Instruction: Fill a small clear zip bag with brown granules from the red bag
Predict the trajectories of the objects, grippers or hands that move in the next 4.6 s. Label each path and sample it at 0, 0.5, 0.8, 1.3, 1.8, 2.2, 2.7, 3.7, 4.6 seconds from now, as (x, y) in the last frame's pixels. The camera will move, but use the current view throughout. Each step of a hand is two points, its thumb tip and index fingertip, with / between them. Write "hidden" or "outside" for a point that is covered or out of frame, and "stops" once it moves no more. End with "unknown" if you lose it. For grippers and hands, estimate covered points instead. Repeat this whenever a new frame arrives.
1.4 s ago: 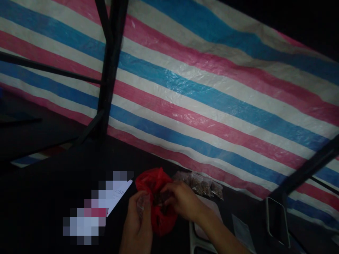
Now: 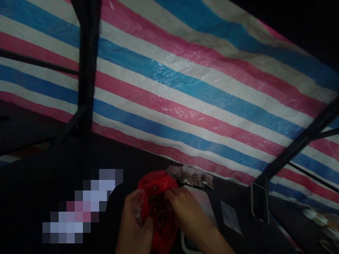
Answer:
small clear zip bag: (138, 209) (133, 206) (134, 205) (145, 201) (155, 206) (142, 200) (153, 220) (143, 203) (139, 198)
small clear measuring cup: hidden (162, 207) (165, 205) (166, 193) (161, 200) (170, 191) (170, 192) (169, 195) hidden
left hand: (151, 209)/(143, 191) (149, 205)/(140, 190) (153, 201)/(143, 189) (152, 195)/(145, 181) (158, 204)/(158, 188) (147, 193)/(146, 184) (152, 231)/(150, 203) (153, 204)/(148, 187) (150, 204)/(141, 187)
right hand: (175, 205)/(162, 202) (167, 216)/(156, 208) (165, 213)/(158, 203) (165, 198)/(163, 191) (170, 205)/(150, 197) (174, 198)/(159, 194) (174, 220)/(158, 216) (167, 204)/(164, 193) (170, 201)/(157, 199)

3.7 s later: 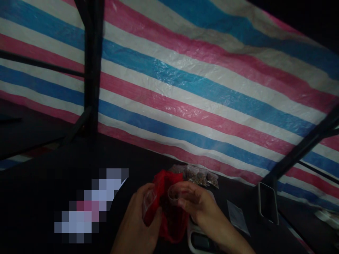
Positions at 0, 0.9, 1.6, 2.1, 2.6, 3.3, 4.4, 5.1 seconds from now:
small clear zip bag: (149, 201) (144, 197) (146, 201) (136, 197) (157, 208) (145, 216) hidden (148, 203)
red plastic bag of granules: (168, 205) (162, 206) (169, 206) (162, 203) (164, 197) (159, 198) (161, 203) (167, 196)
small clear measuring cup: (174, 193) hidden hidden (169, 208) (161, 200) hidden hidden (159, 195)
left hand: (158, 202)/(153, 185) (156, 203)/(146, 185) (159, 209)/(153, 187) (151, 202)/(143, 183) (162, 201)/(160, 190) (154, 208)/(148, 207) (149, 198)/(147, 194) (156, 199)/(156, 194)
right hand: (173, 202)/(169, 192) (175, 199)/(162, 198) (183, 214)/(168, 202) (168, 218)/(160, 205) (169, 205)/(150, 196) (172, 205)/(159, 203) (171, 216)/(160, 200) (164, 202)/(154, 190)

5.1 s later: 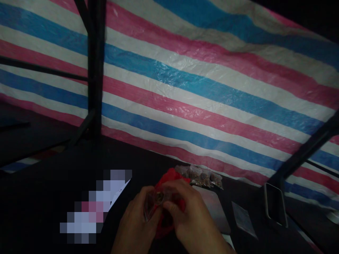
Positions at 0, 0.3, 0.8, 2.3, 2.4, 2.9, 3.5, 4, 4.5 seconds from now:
small clear zip bag: (151, 205) (154, 209) (141, 198) (132, 202) (129, 199) (157, 210) (162, 207) (152, 208) (136, 200)
red plastic bag of granules: (171, 198) (171, 198) (171, 198) (164, 199) (163, 199) (175, 194) stops
small clear measuring cup: (163, 196) (156, 203) (178, 185) (175, 202) (173, 200) (183, 187) (173, 193) hidden hidden
left hand: (160, 201)/(159, 195) (166, 204)/(163, 192) (158, 190)/(151, 189) (148, 194)/(137, 192) (148, 190)/(131, 190) (168, 200)/(162, 194) (170, 201)/(165, 187) (157, 206)/(157, 194) (151, 195)/(143, 185)
right hand: (168, 204)/(158, 191) (172, 214)/(146, 201) (177, 190)/(170, 177) (179, 208)/(170, 195) (180, 205)/(171, 192) (187, 192)/(182, 181) (183, 194)/(166, 191) (173, 203)/(157, 201) outside/(173, 239)

